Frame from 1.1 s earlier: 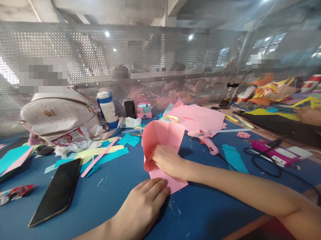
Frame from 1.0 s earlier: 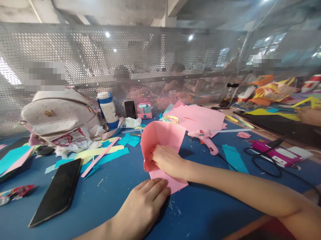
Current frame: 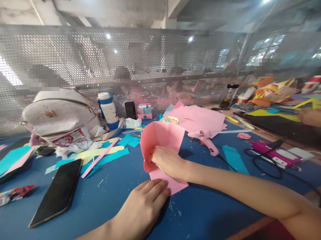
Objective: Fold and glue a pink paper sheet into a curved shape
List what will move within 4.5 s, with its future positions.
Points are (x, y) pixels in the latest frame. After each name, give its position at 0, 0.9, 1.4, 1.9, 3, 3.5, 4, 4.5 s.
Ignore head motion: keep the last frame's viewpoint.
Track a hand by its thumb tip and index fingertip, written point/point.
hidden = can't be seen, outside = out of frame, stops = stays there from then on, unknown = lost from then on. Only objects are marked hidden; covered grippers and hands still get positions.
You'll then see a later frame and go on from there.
left hand: (162, 200)/(171, 190) (163, 199)/(171, 190) (163, 200)/(171, 190) (163, 200)/(171, 191) (154, 186)/(147, 193) (143, 183)/(154, 167) (139, 179)/(150, 168) (139, 175)/(149, 165)

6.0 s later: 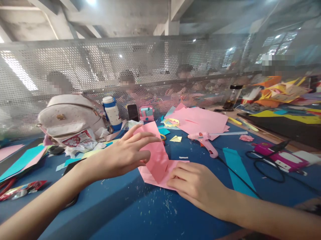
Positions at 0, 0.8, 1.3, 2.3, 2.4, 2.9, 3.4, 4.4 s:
folded pink paper sheet: (159, 162) (157, 153) (162, 159) (168, 164) (168, 164) (168, 161) (168, 164) (167, 169)
left hand: (146, 158)/(142, 163) (155, 169)/(154, 168) (159, 176)/(154, 183) (166, 216)/(166, 213) (165, 220)/(168, 213) (153, 206)/(163, 193) (150, 187)/(152, 191) (164, 162)/(159, 163)
right hand: (174, 184)/(170, 187) (174, 170)/(168, 172) (215, 154)/(215, 151) (191, 198)/(176, 190) (180, 196)/(168, 188) (168, 189)/(160, 189) (182, 177)/(175, 178) unknown

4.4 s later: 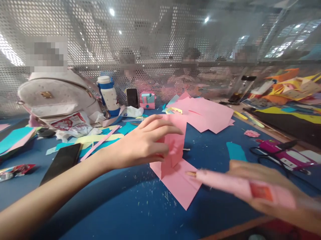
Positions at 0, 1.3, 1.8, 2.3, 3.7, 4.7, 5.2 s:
folded pink paper sheet: (174, 163) (175, 158) (175, 159) (175, 159) (177, 157) (170, 151) (169, 149)
pink hot glue gun: hidden (188, 205) (182, 205) (185, 207) (220, 127) (210, 131) (210, 131)
left hand: (170, 156)/(163, 156) (172, 153)/(165, 153) (173, 153)/(165, 153) (172, 151)/(165, 153) (178, 155)/(175, 149) (143, 154)/(140, 132) outside/(182, 198)

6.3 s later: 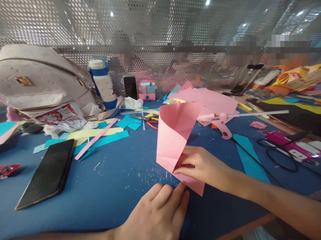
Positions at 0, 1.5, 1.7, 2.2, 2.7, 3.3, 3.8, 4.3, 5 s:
left hand: outside/(188, 192) outside/(188, 192) outside/(189, 192) outside/(190, 193) (167, 167)/(178, 153) (170, 159)/(161, 125) (171, 162)/(170, 137) (171, 162)/(171, 141) (171, 162)/(170, 142)
right hand: (175, 168)/(171, 173) (178, 174)/(178, 182) (178, 175)/(178, 183) (180, 175)/(178, 182) (177, 166)/(173, 170) (178, 168)/(174, 174) (178, 172)/(176, 178) (181, 175)/(177, 181) (212, 142)/(207, 142)

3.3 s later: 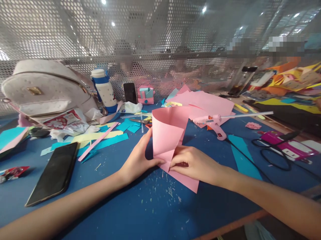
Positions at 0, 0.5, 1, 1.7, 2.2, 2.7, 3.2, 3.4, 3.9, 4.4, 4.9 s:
folded pink paper sheet: (172, 144) (172, 144) (171, 144) (175, 147) (178, 147) (183, 147) (179, 148) (179, 147) (183, 148) (186, 142) (185, 144)
left hand: (165, 159)/(156, 128) (165, 161)/(164, 138) (166, 161)/(166, 142) (166, 161)/(165, 143) (164, 153)/(165, 139) (168, 152)/(170, 138) (164, 152)/(166, 140) (163, 153)/(165, 142) (165, 147)/(169, 139) (167, 139)/(171, 132) (166, 143)/(170, 136)
right hand: (172, 167)/(169, 173) (172, 170)/(170, 176) (175, 173)/(171, 179) (204, 142)/(200, 143) (186, 138)/(185, 143) (189, 138)/(192, 148) (186, 138)/(190, 148) (186, 139)/(190, 148) (194, 141)/(197, 150) (195, 139)/(198, 148) (196, 143)/(200, 153)

